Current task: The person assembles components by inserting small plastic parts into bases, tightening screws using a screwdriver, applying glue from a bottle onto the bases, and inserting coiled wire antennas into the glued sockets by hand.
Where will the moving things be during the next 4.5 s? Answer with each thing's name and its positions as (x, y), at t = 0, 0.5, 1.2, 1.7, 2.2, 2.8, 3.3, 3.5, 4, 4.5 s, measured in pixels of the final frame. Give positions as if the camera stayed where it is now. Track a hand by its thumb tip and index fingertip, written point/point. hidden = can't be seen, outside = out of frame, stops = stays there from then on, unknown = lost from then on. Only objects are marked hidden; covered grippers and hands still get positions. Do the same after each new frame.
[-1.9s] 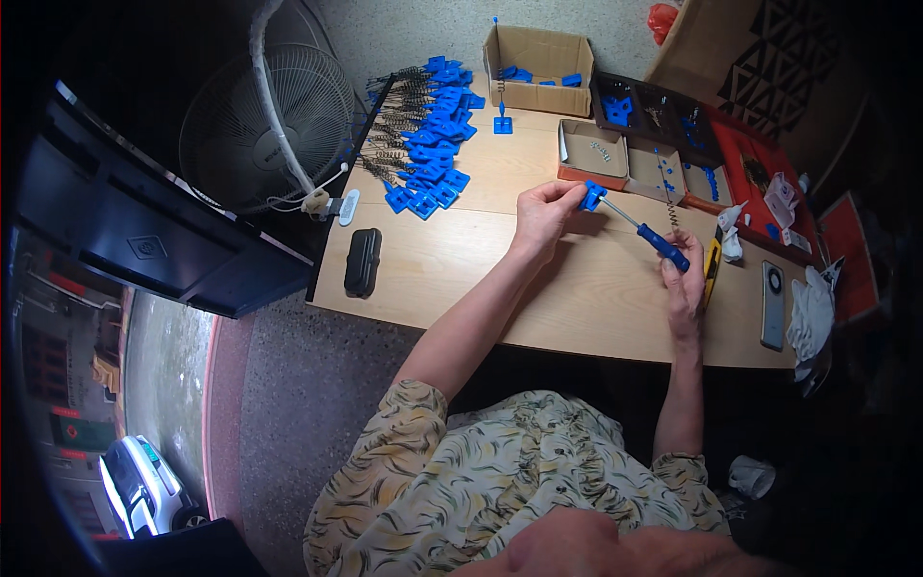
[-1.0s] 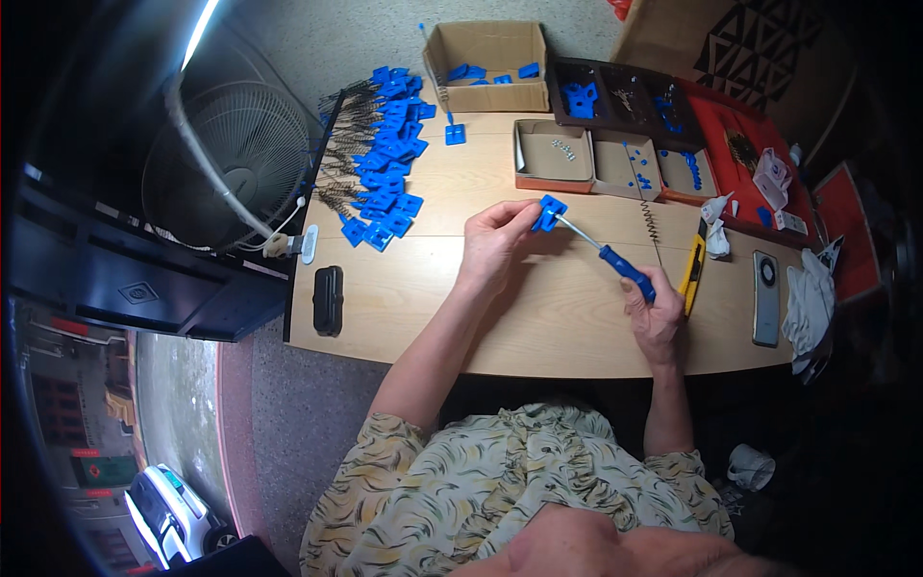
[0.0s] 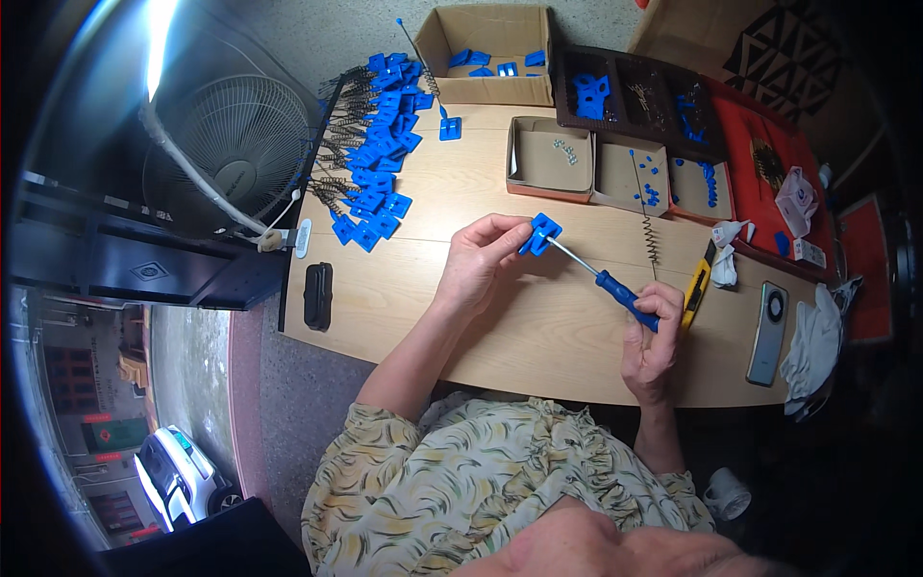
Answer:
blue-handled screwdriver: (603, 278) (566, 275) (558, 266) (559, 268) (558, 267) (563, 275) (565, 273) stops
blue square plastic base: (541, 235) (504, 222) (485, 221) (493, 223) (492, 219) (494, 228) stops
left hand: (524, 226)/(528, 223) (486, 219)/(493, 212) (470, 218)/(477, 210) (479, 221)/(483, 212) (476, 222)/(480, 210) (489, 236)/(494, 211) stops
right hand: (628, 317)/(642, 297) (590, 309)/(584, 305) (581, 289)/(587, 277) (590, 281)/(584, 282) (587, 286)/(586, 284) (593, 284)/(583, 289) (589, 294)/(587, 288) (583, 285)/(584, 279) (585, 284)/(590, 275) (584, 290)/(593, 275)

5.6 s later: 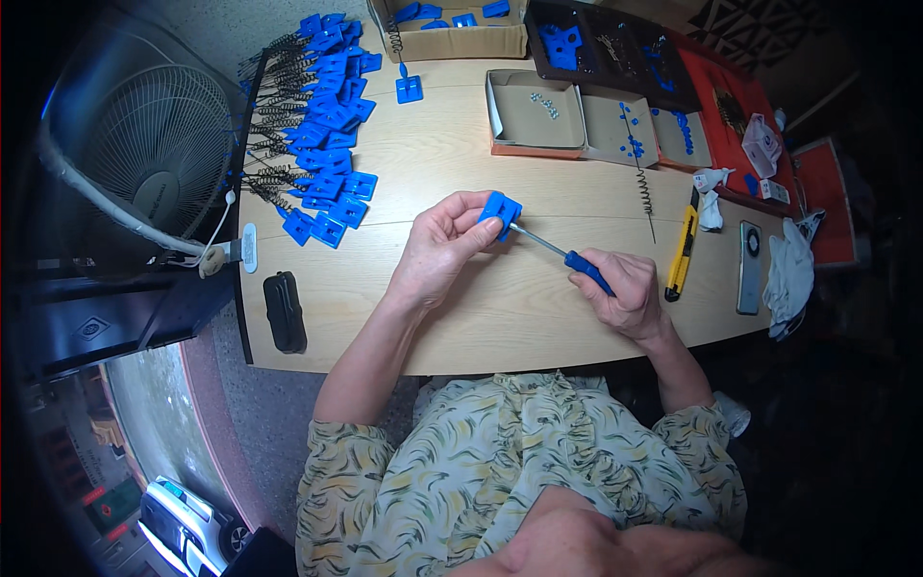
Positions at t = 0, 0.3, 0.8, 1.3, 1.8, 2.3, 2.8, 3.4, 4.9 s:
left hand: (498, 224)/(500, 201) (499, 225)/(501, 202) (499, 220)/(505, 202) (502, 227)/(515, 213) (503, 222)/(516, 210) (509, 224)/(522, 211) (508, 227)/(520, 213) (498, 214)/(515, 200) (488, 220)/(501, 205)
right hand: (571, 277)/(583, 257) (584, 265)/(572, 278) (566, 267)/(574, 252) (571, 269)/(567, 278) (569, 259)/(568, 276) (565, 271)/(571, 254) (567, 268)/(567, 261) (567, 256)/(567, 250) (555, 258)/(555, 237)

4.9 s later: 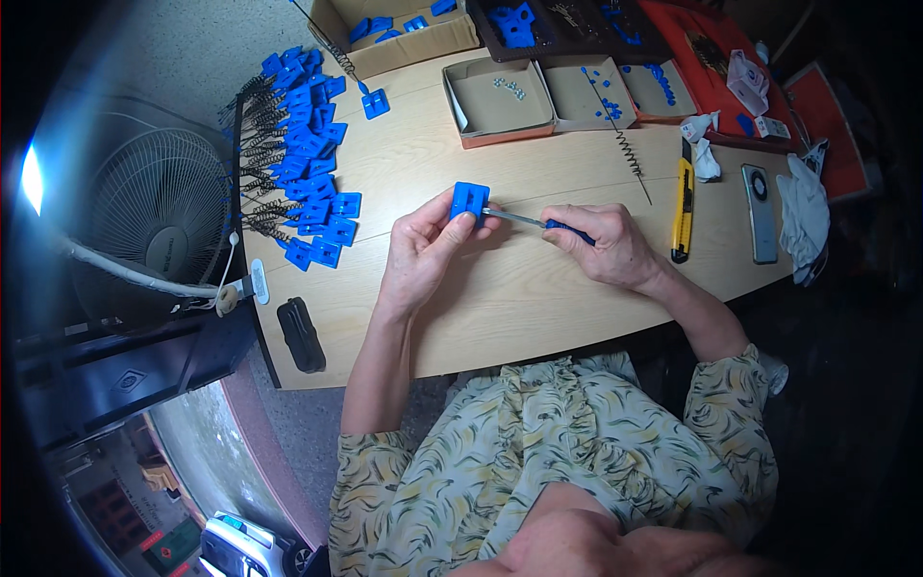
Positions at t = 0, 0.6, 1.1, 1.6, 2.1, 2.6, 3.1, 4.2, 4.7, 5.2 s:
blue-handled screwdriver: (548, 225) (554, 212) (735, 202) (718, 190) stops
blue square plastic base: (469, 203) (447, 190) (472, 201) (488, 216) (496, 219) (500, 213) (506, 203) (508, 201) (509, 200) (513, 196)
left hand: (471, 214)/(484, 196) (444, 202)/(451, 180) (451, 197)/(464, 175) (491, 217)/(502, 193) (506, 222)/(513, 196) (510, 219)/(511, 188) (514, 229)/(496, 181) (520, 225)/(506, 191) (520, 224)/(505, 189) (518, 222)/(503, 181)
right hand: (547, 239)/(545, 218) (565, 224)/(561, 205) (730, 197)/(735, 193) (547, 234)/(543, 177) (514, 241)/(505, 211) (509, 204)/(512, 202) (518, 209)/(512, 184) (515, 210)/(518, 199) (517, 206)/(516, 194) (521, 202)/(512, 187)

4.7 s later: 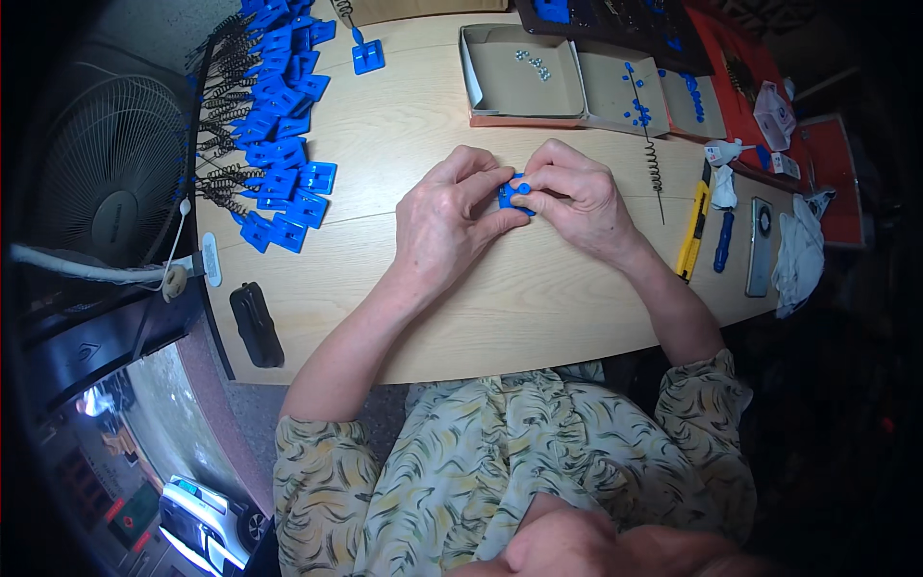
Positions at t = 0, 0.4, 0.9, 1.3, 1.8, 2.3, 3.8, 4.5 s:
blue square plastic base: (516, 196) (517, 191) (508, 194) (500, 190) (492, 182) stops
coiled wire antenna with blue tip: (652, 157) (652, 157) (652, 157) (652, 157) (652, 157) (636, 140) (708, 213) (699, 219)
left hand: (520, 222)/(509, 180) (517, 219)/(508, 170) (513, 201)/(504, 163) (496, 176)/(497, 171) (489, 150)/(488, 165) (648, 98)/(658, 94) (551, 223)/(551, 173) (561, 231)/(566, 190)
right hand: (520, 201)/(521, 188) (527, 198)/(519, 180) (510, 197)/(513, 179) (504, 188)/(511, 169) (512, 196)/(530, 170) (609, 152)/(616, 145) (665, 183)/(638, 169) (645, 187)/(635, 175)

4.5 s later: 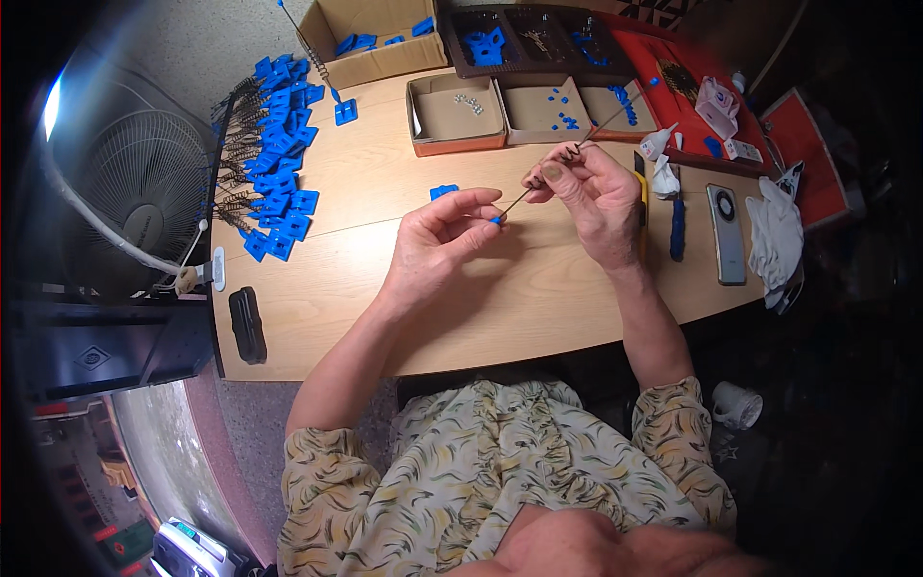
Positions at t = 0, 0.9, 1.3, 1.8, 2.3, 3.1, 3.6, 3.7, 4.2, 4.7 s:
blue square plastic base: (444, 195) (444, 195) (444, 195) (444, 204) (457, 209) stops
coiled wire antenna with blue tip: (562, 157) (513, 172) (517, 171) (586, 154) (591, 163) (588, 150) stops
small blue plastic sleeve: (496, 221) (498, 225) (511, 222) (586, 190) (594, 190) stops
white glue bottle: (655, 143) (655, 143) (655, 143) (655, 143) (655, 143) (671, 129) (504, 176) (503, 189) (511, 189) (524, 138)
left hand: (492, 229)/(495, 195) (487, 220)/(495, 196) (481, 221)/(489, 203) (435, 220)/(424, 186) (453, 234)/(447, 196) stops
right hand: (546, 168)/(540, 163) (513, 189)/(503, 183) (517, 183)/(512, 186) (580, 157)/(581, 163) (594, 153)/(604, 161) (660, 128)/(671, 121) (522, 153)/(491, 143) (507, 176)/(488, 159) (515, 175)/(502, 170) (534, 130)/(514, 137)

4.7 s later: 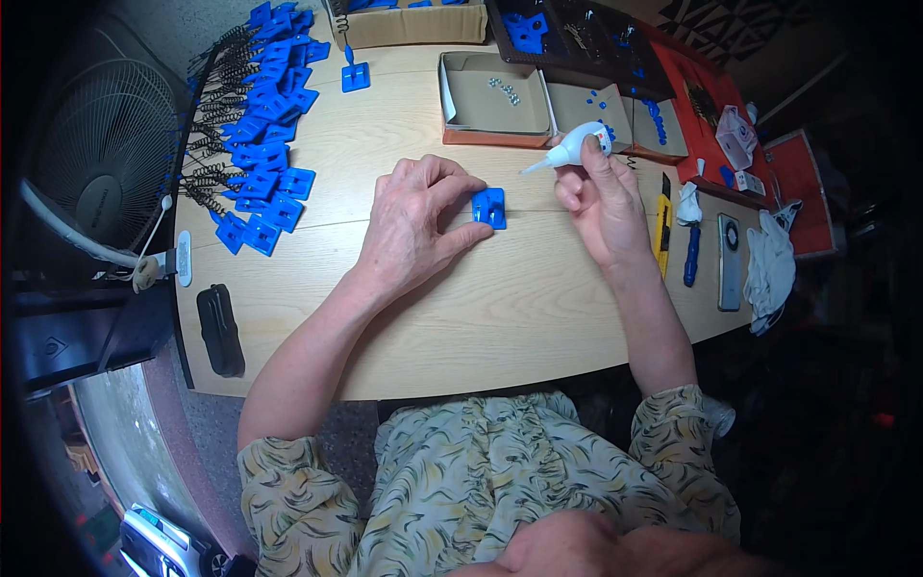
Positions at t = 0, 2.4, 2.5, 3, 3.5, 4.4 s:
white glue bottle: (577, 146) (557, 173) (561, 165) (564, 162) (560, 162) (550, 166)
right hand: (594, 141)/(562, 140) (530, 190)/(537, 172) (541, 176)/(541, 168) (548, 165)/(540, 158) (545, 168)/(536, 165) (534, 176)/(530, 165)

